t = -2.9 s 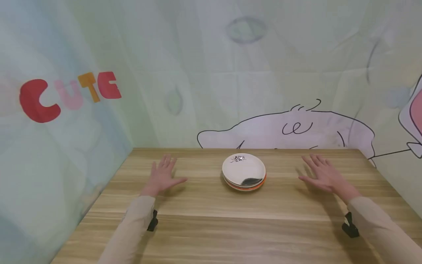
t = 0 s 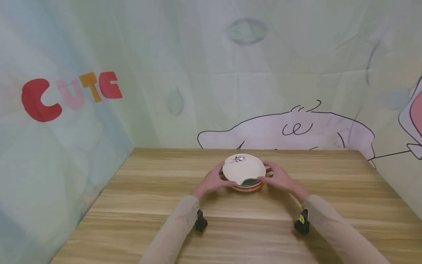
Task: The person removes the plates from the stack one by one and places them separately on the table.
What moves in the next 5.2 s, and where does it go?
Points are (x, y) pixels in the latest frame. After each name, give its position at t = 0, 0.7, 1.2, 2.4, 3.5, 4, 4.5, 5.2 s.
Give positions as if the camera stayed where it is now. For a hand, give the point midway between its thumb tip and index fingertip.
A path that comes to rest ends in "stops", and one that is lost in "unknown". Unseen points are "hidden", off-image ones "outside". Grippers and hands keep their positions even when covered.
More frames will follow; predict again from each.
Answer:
white plate with dark green patch: (244, 169) (244, 168) (246, 168) (251, 169) (262, 166) (274, 162) (282, 161) (293, 161)
right hand: (251, 169) (251, 168) (254, 167) (259, 165) (271, 161) (284, 158) (292, 160) (303, 164)

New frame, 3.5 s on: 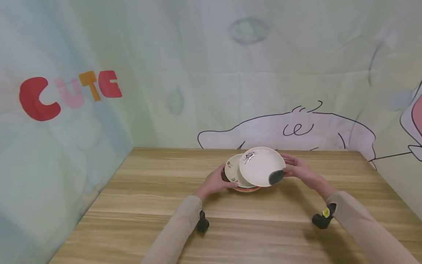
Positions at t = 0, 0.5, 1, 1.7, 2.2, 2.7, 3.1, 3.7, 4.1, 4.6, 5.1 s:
white plate with dark green patch: (262, 166) (275, 163) (283, 161) (294, 162) (294, 165) (291, 169) stops
right hand: (272, 161) (285, 159) (293, 160) (304, 165) (303, 168) (300, 171) (298, 171) (297, 174) (298, 175) (299, 170) (284, 162)

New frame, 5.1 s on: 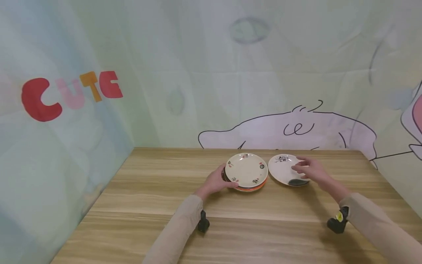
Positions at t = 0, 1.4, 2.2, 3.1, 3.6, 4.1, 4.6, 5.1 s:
cream plate with floral rim: (247, 170) (247, 170) (249, 170) (252, 170) (257, 168) (265, 166) (273, 166) (283, 166)
right hand: (285, 161) (256, 167) (257, 167) (261, 165) (267, 164) (276, 166) (284, 168) (294, 170)

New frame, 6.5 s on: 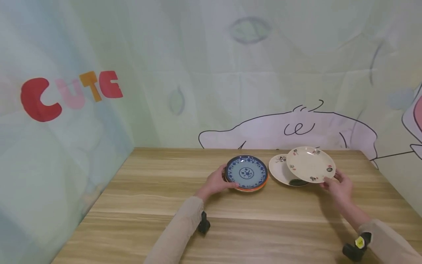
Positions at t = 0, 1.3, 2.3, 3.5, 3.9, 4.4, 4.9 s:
cream plate with floral rim: (311, 165) (335, 168) (339, 174) stops
right hand: (320, 173) (342, 179) (347, 184) (347, 186) (342, 177) (313, 167) (279, 163)

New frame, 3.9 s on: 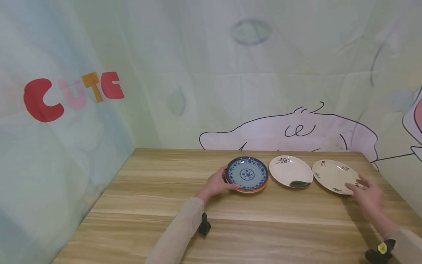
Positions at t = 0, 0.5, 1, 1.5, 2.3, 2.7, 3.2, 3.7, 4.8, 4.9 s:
blue patterned plate: (247, 175) (247, 175) (247, 175) (247, 175) (247, 174) (247, 174) (249, 174) (252, 174) (265, 174) (267, 175)
right hand: (343, 179) (313, 168) (280, 164) (260, 167) (255, 170) (254, 170) (257, 168) (259, 167) (272, 164) (274, 165)

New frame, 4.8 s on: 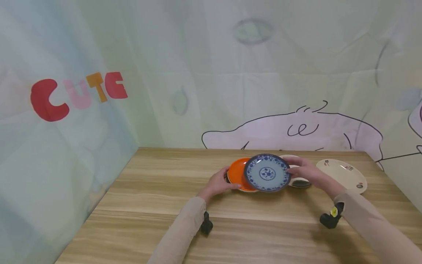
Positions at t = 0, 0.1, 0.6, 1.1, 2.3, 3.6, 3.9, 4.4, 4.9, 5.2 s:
blue patterned plate: (267, 173) (269, 174) (280, 183) (286, 195) (301, 214) (305, 215) stops
right hand: (275, 164) (276, 164) (284, 171) (290, 179) (303, 194) (302, 195) (301, 195) (296, 183) (276, 174) (266, 172)

